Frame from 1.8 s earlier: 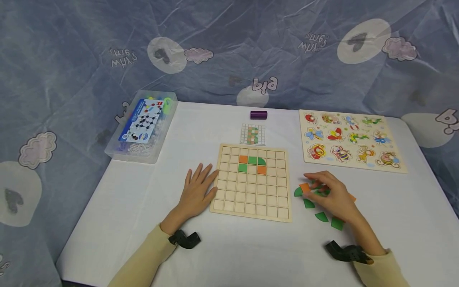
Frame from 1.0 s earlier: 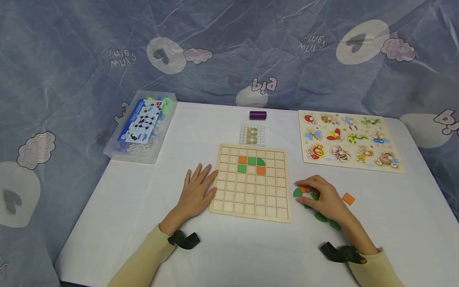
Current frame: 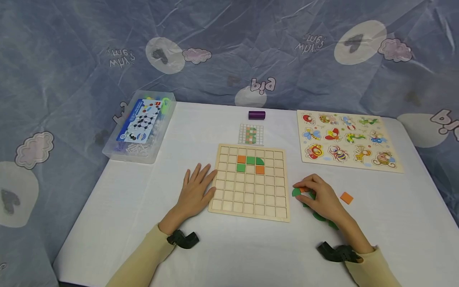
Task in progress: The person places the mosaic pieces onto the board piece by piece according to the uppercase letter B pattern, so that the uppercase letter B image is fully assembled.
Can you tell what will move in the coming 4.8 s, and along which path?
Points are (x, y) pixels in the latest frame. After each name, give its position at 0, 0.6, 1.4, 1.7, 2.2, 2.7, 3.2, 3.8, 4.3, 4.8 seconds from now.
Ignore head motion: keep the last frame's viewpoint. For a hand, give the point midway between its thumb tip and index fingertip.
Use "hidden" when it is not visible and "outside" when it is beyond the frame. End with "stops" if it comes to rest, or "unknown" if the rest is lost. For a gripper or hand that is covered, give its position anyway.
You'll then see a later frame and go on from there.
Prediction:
green quarter-circle tile: (296, 192) (299, 189) (273, 177) (266, 177) (259, 179) stops
right hand: (301, 192) (304, 190) (280, 176) (272, 175) (265, 177) (266, 177) (265, 177) (270, 177) (302, 180) (329, 176)

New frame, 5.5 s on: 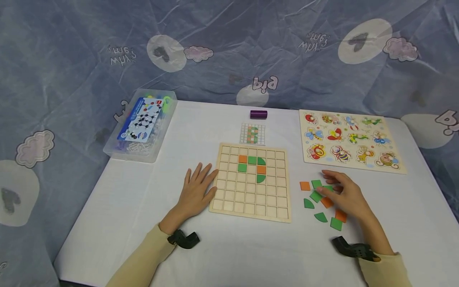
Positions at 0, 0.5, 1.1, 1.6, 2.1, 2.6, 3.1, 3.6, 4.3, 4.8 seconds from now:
green square tile: (316, 184) (316, 184) (316, 184) (318, 182) (306, 176) (258, 176) (251, 178) stops
right hand: (326, 180) (325, 181) (324, 184) (326, 184) (312, 178) (264, 177) (255, 179) (262, 177) (310, 175) (329, 175)

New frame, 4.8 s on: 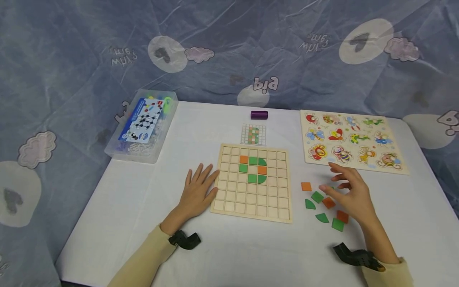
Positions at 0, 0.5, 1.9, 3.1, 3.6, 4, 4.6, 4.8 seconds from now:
orange square tile: (306, 187) (306, 187) (306, 187) (306, 187) (307, 185) (290, 175) (244, 178) (243, 177)
right hand: (330, 175) (322, 179) (315, 184) (314, 187) (315, 186) (296, 178) (251, 179) (249, 179)

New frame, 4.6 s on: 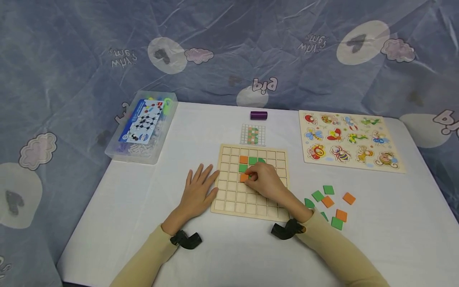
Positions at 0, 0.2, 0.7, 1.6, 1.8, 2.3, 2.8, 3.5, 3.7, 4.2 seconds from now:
right hand: (251, 179) (249, 179) (252, 177) (331, 183) (341, 182) (336, 186) (335, 188) (335, 189) (334, 190) (337, 185)

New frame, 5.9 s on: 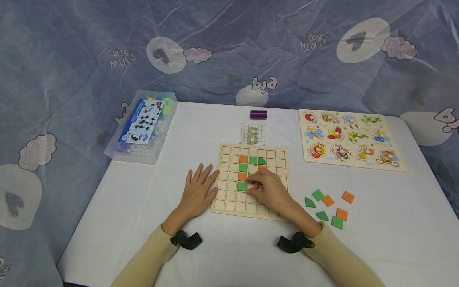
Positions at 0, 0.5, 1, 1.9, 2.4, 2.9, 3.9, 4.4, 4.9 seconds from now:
orange square tile: (348, 197) (348, 197) (348, 197) (348, 197) (348, 197) (348, 196) (309, 187) (263, 185) (252, 187)
right hand: (252, 187) (304, 186) (349, 187) (351, 193) (351, 195) (353, 196) (312, 188) (265, 188) (257, 189)

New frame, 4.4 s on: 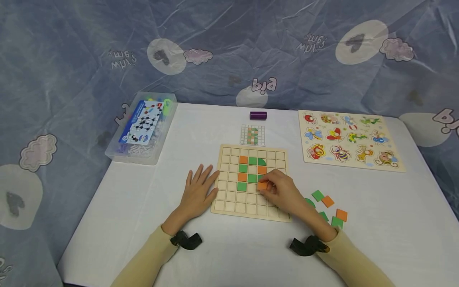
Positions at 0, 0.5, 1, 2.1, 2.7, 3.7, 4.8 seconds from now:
orange square tile: (263, 186) (252, 187) stops
green quarter-circle tile: (310, 203) (310, 203) (310, 203) (310, 203) (310, 203) (309, 203) (292, 190)
right hand: (265, 188) (257, 189) (257, 189) (319, 198) (314, 201) (312, 205) (297, 191)

